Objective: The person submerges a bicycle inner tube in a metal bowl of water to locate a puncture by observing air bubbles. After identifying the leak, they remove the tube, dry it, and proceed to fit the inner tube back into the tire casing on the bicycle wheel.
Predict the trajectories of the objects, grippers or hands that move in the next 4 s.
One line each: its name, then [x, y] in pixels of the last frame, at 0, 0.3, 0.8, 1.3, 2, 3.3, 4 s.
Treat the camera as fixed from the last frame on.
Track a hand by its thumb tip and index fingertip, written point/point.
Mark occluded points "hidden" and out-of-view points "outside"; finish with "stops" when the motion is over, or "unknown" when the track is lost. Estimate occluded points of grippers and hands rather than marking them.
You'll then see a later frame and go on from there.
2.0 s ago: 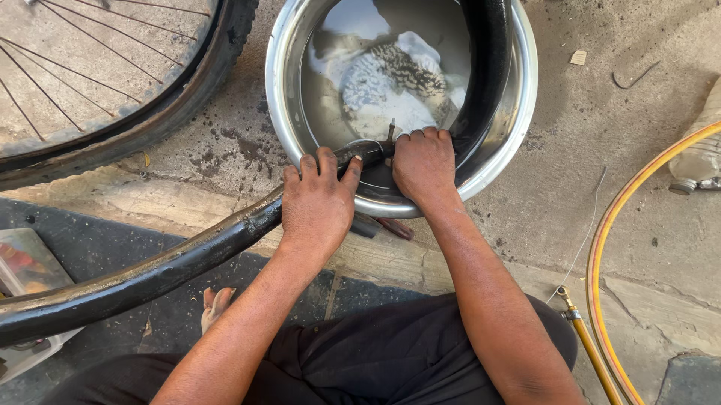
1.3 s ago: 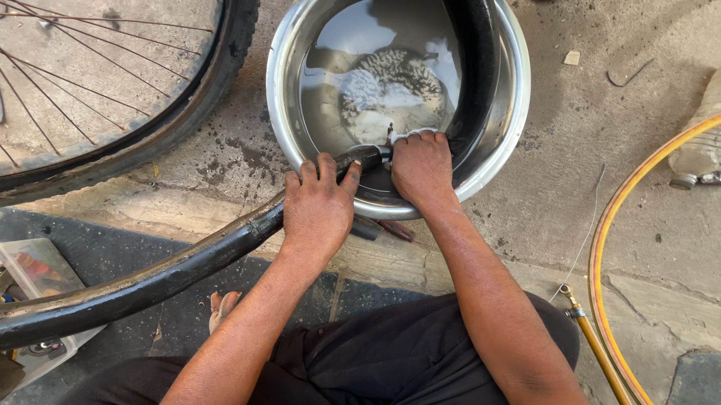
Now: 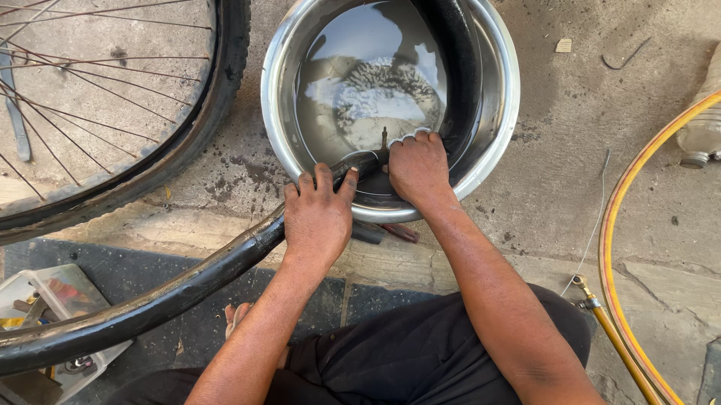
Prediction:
black bicycle inner tube: [366, 162] [367, 163] [368, 160] [368, 159] [373, 152] [379, 154] [383, 152]
left hand: [337, 198]/[349, 171] [338, 197]/[350, 172] [339, 195]/[352, 169] [338, 196]/[349, 168] [345, 193]/[354, 164] [353, 187]/[352, 161] [358, 187]/[355, 162]
right hand: [385, 169]/[401, 158] [386, 168]/[401, 157] [387, 168]/[403, 157] [389, 164]/[404, 156] [400, 155]/[413, 147] [408, 148]/[415, 136] [410, 151]/[416, 136]

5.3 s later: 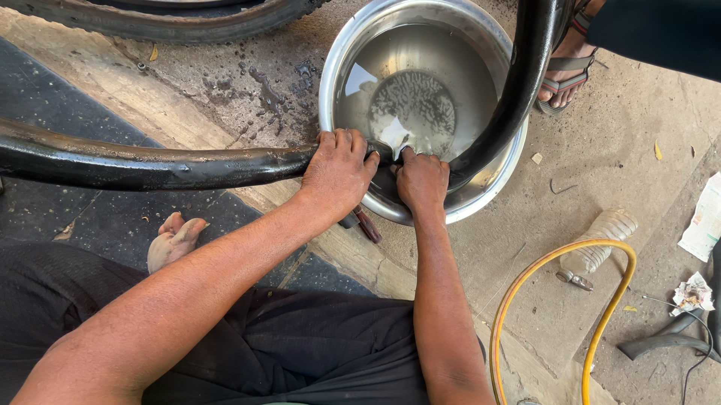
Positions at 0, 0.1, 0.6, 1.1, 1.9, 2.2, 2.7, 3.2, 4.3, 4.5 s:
black bicycle inner tube: [383, 155] [383, 155] [384, 154] [392, 153] [404, 153] [402, 155] [417, 167] [432, 190] [154, 176] [179, 187]
left hand: [359, 171]/[367, 149] [359, 172]/[368, 150] [359, 171]/[368, 149] [359, 167]/[363, 155] [351, 171]/[380, 153] [353, 173]/[380, 155] [374, 179]/[391, 167] [411, 240]/[413, 180] [255, 182]/[287, 161] [252, 194]/[294, 158]
right hand: [394, 169]/[406, 162] [394, 169]/[406, 162] [395, 168]/[407, 162] [406, 164]/[416, 150] [414, 171]/[434, 154] [414, 172]/[432, 152] [429, 179]/[447, 160] [466, 225]/[492, 202] [243, 272]/[268, 244] [299, 284]/[350, 266]

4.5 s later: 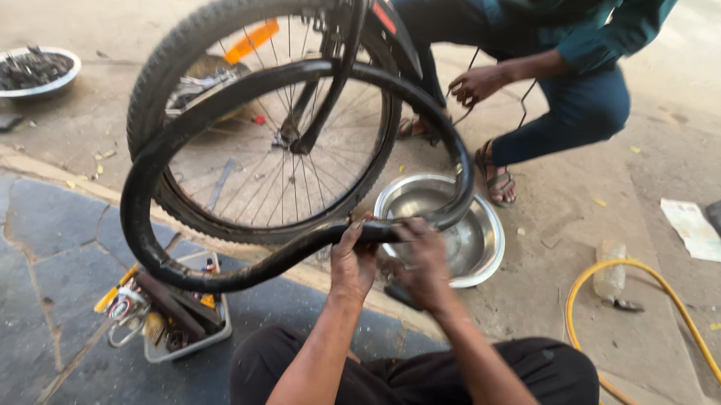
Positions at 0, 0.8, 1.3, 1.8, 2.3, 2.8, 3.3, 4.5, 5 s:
black bicycle inner tube: [332, 233] [371, 238] [399, 218] [354, 223] [310, 219] [349, 237] [369, 252] stops
yellow air hose with brass nozzle: [570, 306] [570, 306] [570, 306] outside [633, 380] [528, 326] [586, 335] outside outside
left hand: [355, 226]/[363, 216] [410, 240]/[401, 219] [384, 221]/[366, 204] [377, 226]/[355, 199] [346, 207]/[325, 198] [389, 234]/[380, 220] [413, 252]/[409, 245] [410, 252]/[404, 248] [410, 254]/[404, 253]
right hand: [387, 261]/[396, 224] [558, 393]/[564, 379] outside [568, 362]/[579, 362] [585, 310]/[576, 313] [466, 266]/[455, 271] [428, 241]/[439, 240] [429, 245]/[435, 241] [429, 251]/[433, 245]

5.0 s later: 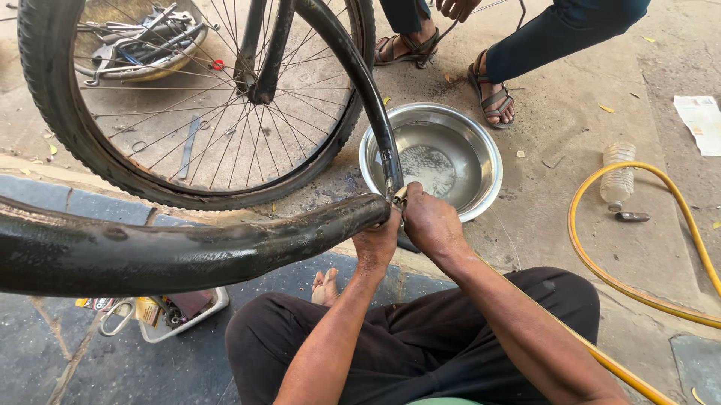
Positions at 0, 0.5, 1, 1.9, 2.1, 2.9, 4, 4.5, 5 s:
black bicycle inner tube: [355, 214] [293, 199] [279, 198] [380, 181] [391, 196] stops
yellow air hose with brass nozzle: [597, 353] [626, 174] [538, 181] stops
left hand: [395, 210]/[390, 209] [327, 187]/[314, 182] [306, 179]/[302, 177] [320, 189]/[287, 170] [350, 189]/[337, 180] [368, 192]/[362, 195] [371, 196]/[364, 201] [372, 195]/[365, 198] [365, 190]/[355, 191]
right hand: [413, 205]/[418, 198] [536, 199]/[549, 201] [544, 235]/[547, 236] [447, 187]/[473, 187] [447, 198]/[466, 190] [441, 203]/[461, 199] [441, 203]/[460, 197] [441, 203]/[461, 200] [437, 206]/[448, 197]

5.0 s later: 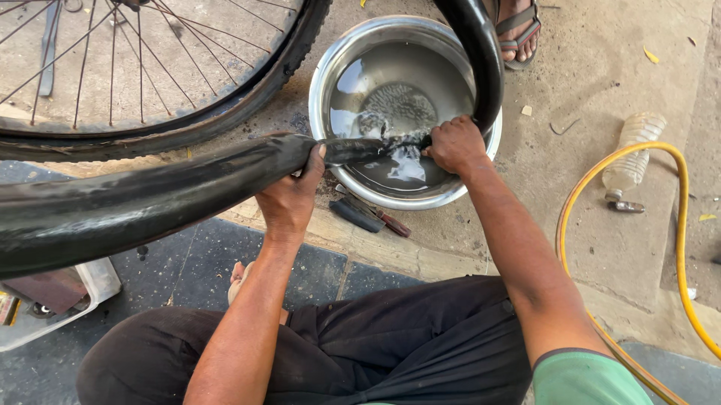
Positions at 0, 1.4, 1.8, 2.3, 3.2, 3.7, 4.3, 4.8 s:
black bicycle inner tube: [363, 150] [349, 145] [346, 145] [255, 130] [334, 163] [377, 148] [380, 134] [378, 131]
left hand: [323, 151]/[309, 146] [208, 139]/[196, 130] [269, 138]/[260, 140] [146, 125]/[164, 120] [154, 113]/[122, 105] [229, 127]/[177, 101] [297, 128]/[277, 96] [324, 148]/[311, 123]
right hand: [425, 152]/[443, 141] [414, 157]/[433, 130] [417, 149]/[431, 121] outside [643, 60]/[686, 73] [609, 100]/[638, 81] [595, 102]/[632, 90] [618, 93]/[659, 82]

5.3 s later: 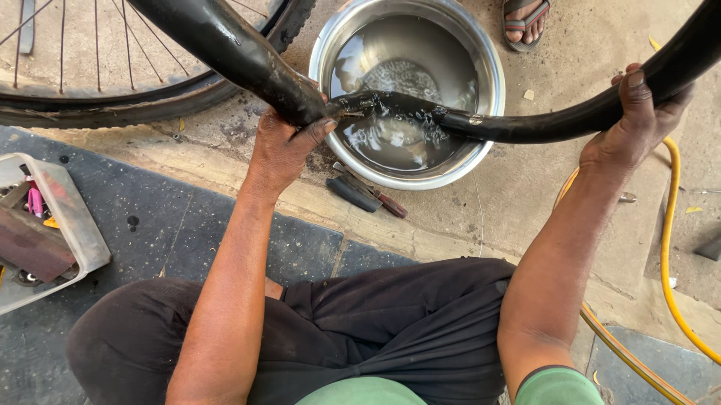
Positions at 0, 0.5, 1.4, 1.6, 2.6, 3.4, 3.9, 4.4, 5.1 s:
black bicycle inner tube: [383, 104] [384, 105] [387, 97] [384, 97] [373, 105] [376, 101] [368, 103] [365, 103] [339, 101]
left hand: [337, 126]/[328, 107] [302, 109]/[287, 83] [275, 117]/[209, 60] [279, 121]/[207, 56] [322, 130]/[281, 59] [285, 111]/[235, 52] [215, 98]/[152, 54] [285, 98]/[267, 99] [205, 66]/[212, 60]
right hand: [626, 75]/[668, 68] [585, 84]/[630, 71] [520, 100]/[544, 88] [520, 99]/[546, 87] [546, 100]/[576, 83] [526, 96]/[547, 79] [516, 98]/[542, 81] [539, 86]/[556, 76] outside

